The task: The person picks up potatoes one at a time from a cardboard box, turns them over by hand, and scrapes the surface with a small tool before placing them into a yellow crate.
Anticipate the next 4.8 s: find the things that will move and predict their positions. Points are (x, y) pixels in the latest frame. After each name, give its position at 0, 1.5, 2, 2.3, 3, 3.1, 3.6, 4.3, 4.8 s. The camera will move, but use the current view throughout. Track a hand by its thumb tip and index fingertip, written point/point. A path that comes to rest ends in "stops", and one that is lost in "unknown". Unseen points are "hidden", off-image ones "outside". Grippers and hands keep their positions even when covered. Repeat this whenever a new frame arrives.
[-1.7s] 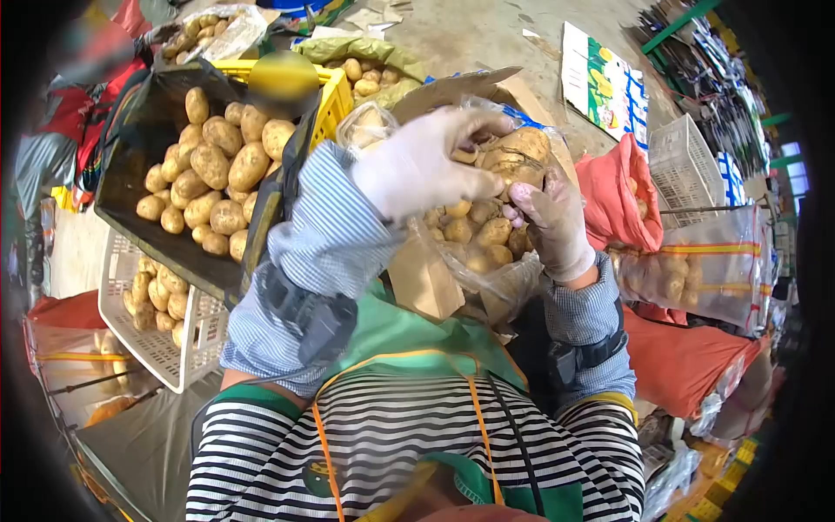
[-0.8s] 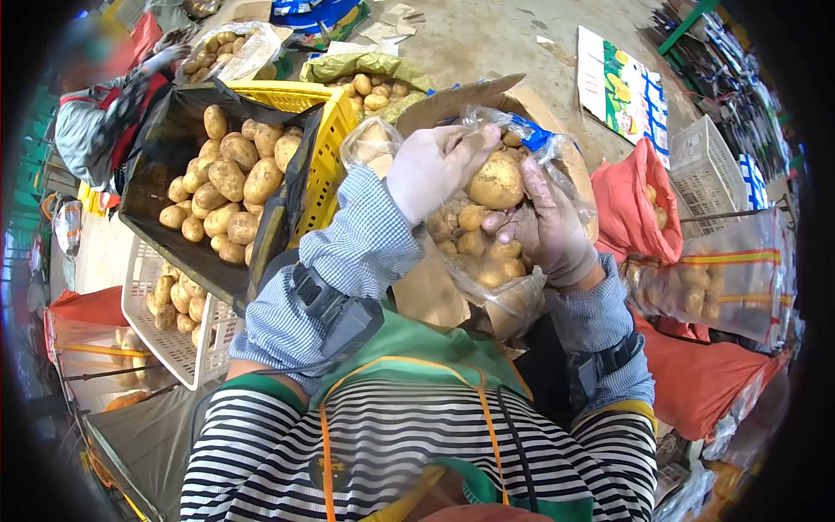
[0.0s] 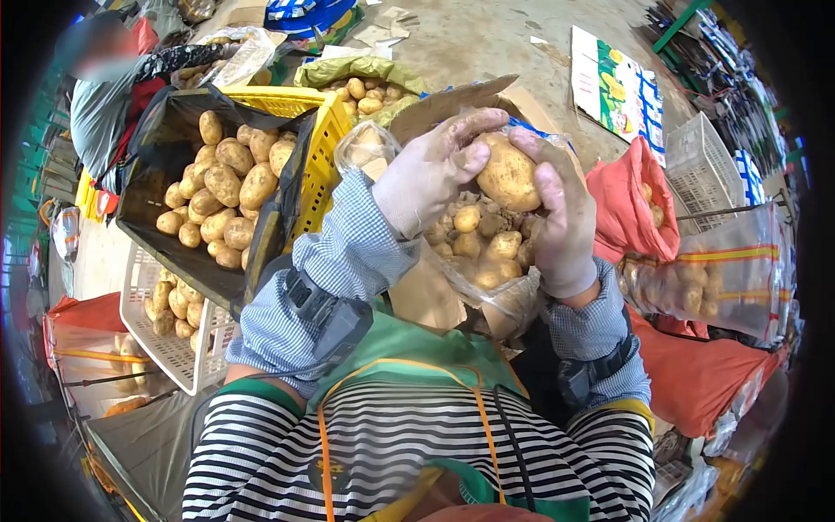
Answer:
large oval potato: (508, 171) (474, 168) (298, 94) hidden hidden hidden hidden hidden hidden
left hand: (491, 144)/(504, 124) (479, 177)/(478, 131) (269, 98)/(310, 91) (348, 83)/(382, 88) (367, 85)/(414, 92) (372, 85)/(412, 94) (358, 81)/(394, 86) (502, 198)/(490, 150) (506, 194)/(488, 138)
right hand: (533, 173)/(526, 134) (501, 185)/(496, 143) (463, 217)/(462, 204) (431, 237)/(429, 228) (424, 225)/(427, 218) (424, 225)/(428, 218) (446, 208)/(447, 209) (499, 200)/(503, 167) (520, 157)/(504, 160)

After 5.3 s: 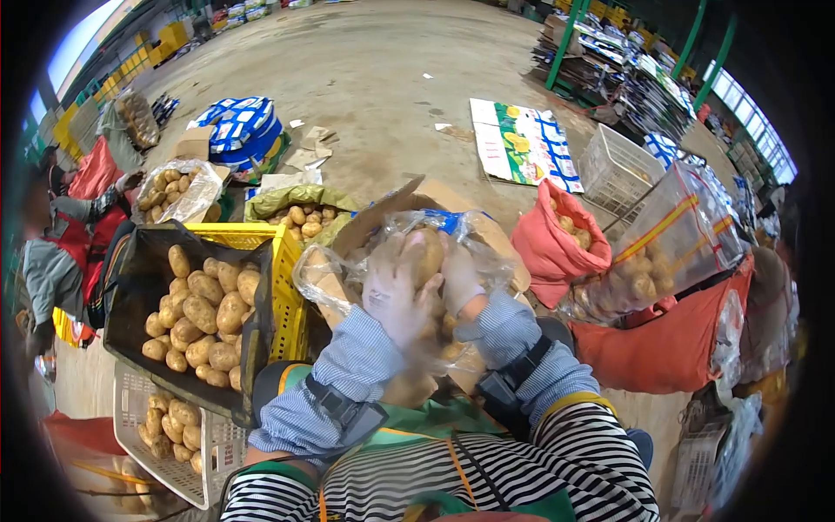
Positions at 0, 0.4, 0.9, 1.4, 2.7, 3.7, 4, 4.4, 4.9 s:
large long potato: (423, 257) (385, 240) (407, 255) (419, 243) (411, 251) (419, 256) (414, 252) (415, 239) (138, 410)
left hand: (428, 277)/(413, 236) (387, 235)/(360, 221) (370, 237)/(366, 232) (375, 227)/(385, 217) (399, 251)/(391, 223) (418, 258)/(416, 253) (407, 251)/(396, 222) (418, 279)/(400, 233) (126, 424)/(125, 397)
right hand: (437, 242)/(429, 244) (419, 247)/(422, 210) (406, 258)/(410, 246) (437, 235)/(430, 222) (442, 230)/(406, 244) (440, 231)/(395, 256) (447, 224)/(406, 241) (454, 231)/(411, 260) (427, 253)/(412, 278)

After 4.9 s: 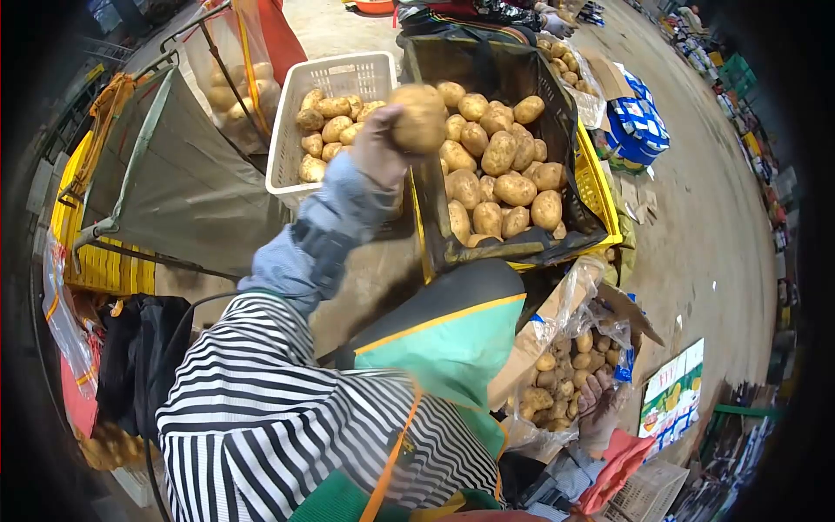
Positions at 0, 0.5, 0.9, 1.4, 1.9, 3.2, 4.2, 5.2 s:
large long potato: (417, 119) (361, 142) hidden hidden hidden hidden hidden hidden
large rough yellow potato: hidden hidden hidden hidden hidden (626, 390) (643, 397) hidden
left hand: (395, 104)/(420, 95) (363, 146)/(355, 127) (387, 65)/(386, 58) (678, 359)/(678, 363) (660, 315)/(657, 329) (654, 377)/(652, 371) (658, 334)/(657, 338) (667, 303)/(668, 315)
right hand: (625, 384)/(602, 374) (613, 377)/(593, 373) (619, 379)/(601, 373) (612, 386)/(616, 378) (542, 400)/(550, 400) (633, 399)/(624, 374) (650, 419)/(647, 391) (530, 366)/(530, 375)

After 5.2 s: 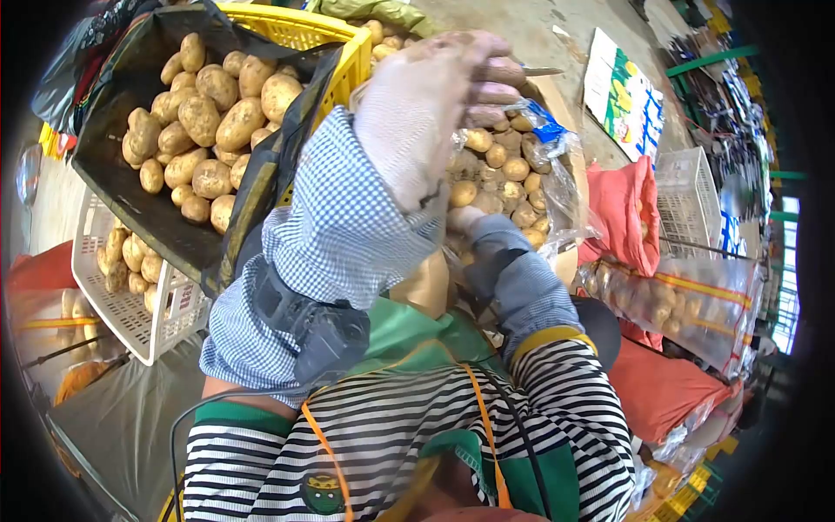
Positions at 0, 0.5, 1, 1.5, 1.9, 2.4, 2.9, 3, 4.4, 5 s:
large round brown potato: hidden (502, 169) (542, 200) (559, 200) (557, 189) (582, 185) (582, 178) (580, 178) (579, 185) (571, 194)
left hand: (476, 37)/(507, 49) (466, 31)/(497, 46) (576, 198)/(562, 165) (582, 175)/(568, 162) (574, 129)/(570, 143) (578, 203)/(578, 146) (561, 210)/(571, 130) (557, 209)/(572, 133) (578, 224)/(593, 142) (566, 194)/(565, 149)
right hand: (449, 221)/(461, 225) (507, 184)/(502, 170) (525, 213)/(525, 171) (535, 215)/(556, 176) (536, 213)/(552, 177) (611, 187)/(580, 160) (606, 194)/(579, 154) (602, 194)/(577, 154) (617, 188)/(567, 158) (611, 200)/(554, 174)

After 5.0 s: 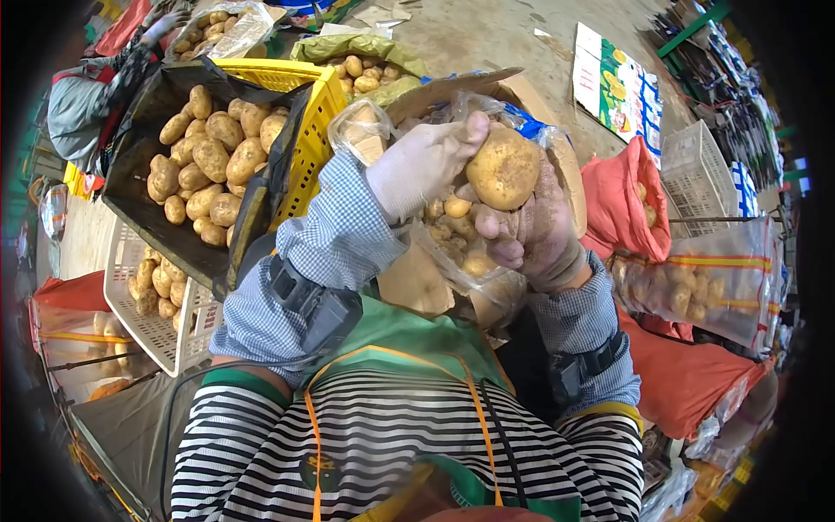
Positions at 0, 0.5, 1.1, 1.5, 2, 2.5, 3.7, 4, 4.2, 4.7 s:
large round brown potato: (504, 167) (459, 116) (454, 133) (465, 147) (457, 139) (433, 146) (482, 165) stops
small dark scraping knife: hidden hidden (530, 353) (547, 342) (586, 313) (672, 230) (523, 167) (530, 178) (532, 171) (537, 173)
left hand: (492, 166)/(497, 129) (436, 84)/(477, 101) (451, 109)/(474, 126) (458, 133)/(472, 131) (429, 88)/(499, 121) (458, 179)/(449, 122) (473, 189)/(493, 122) (509, 204)/(495, 118) (475, 199)/(488, 117) (502, 204)/(489, 112)
right hand: (547, 164)/(482, 152) (679, 188)/(625, 177) (508, 372)/(517, 364) (520, 351)/(520, 350) (545, 363)/(547, 363) (675, 236)/(664, 201) (489, 200)/(523, 179) (485, 208)/(510, 177) (483, 206)/(525, 178) (493, 194)/(518, 180)

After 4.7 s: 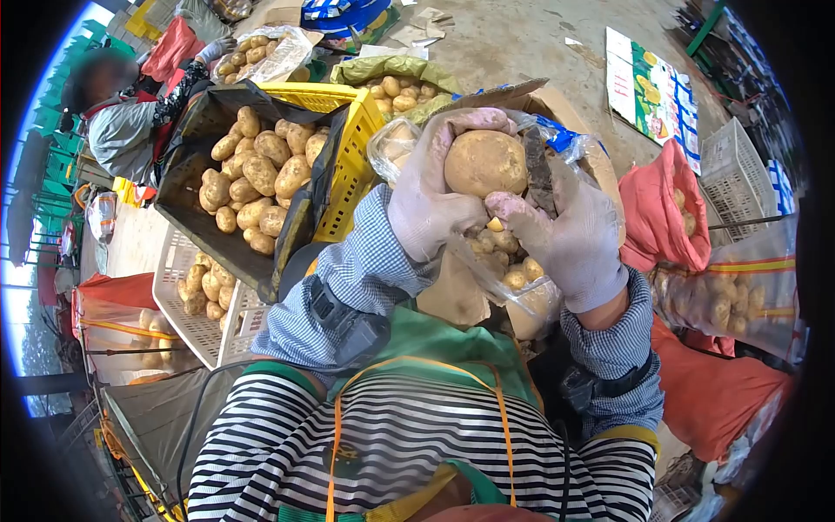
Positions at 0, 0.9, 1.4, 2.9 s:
large round brown potato: (487, 166) (490, 176) (491, 182) hidden
left hand: (508, 206)/(492, 121) (509, 208)/(505, 126) (505, 229)/(500, 132) (341, 84)/(381, 84)
right hand: (494, 196)/(525, 183) (490, 228)/(530, 187) (492, 233)/(541, 183) (667, 248)/(672, 248)

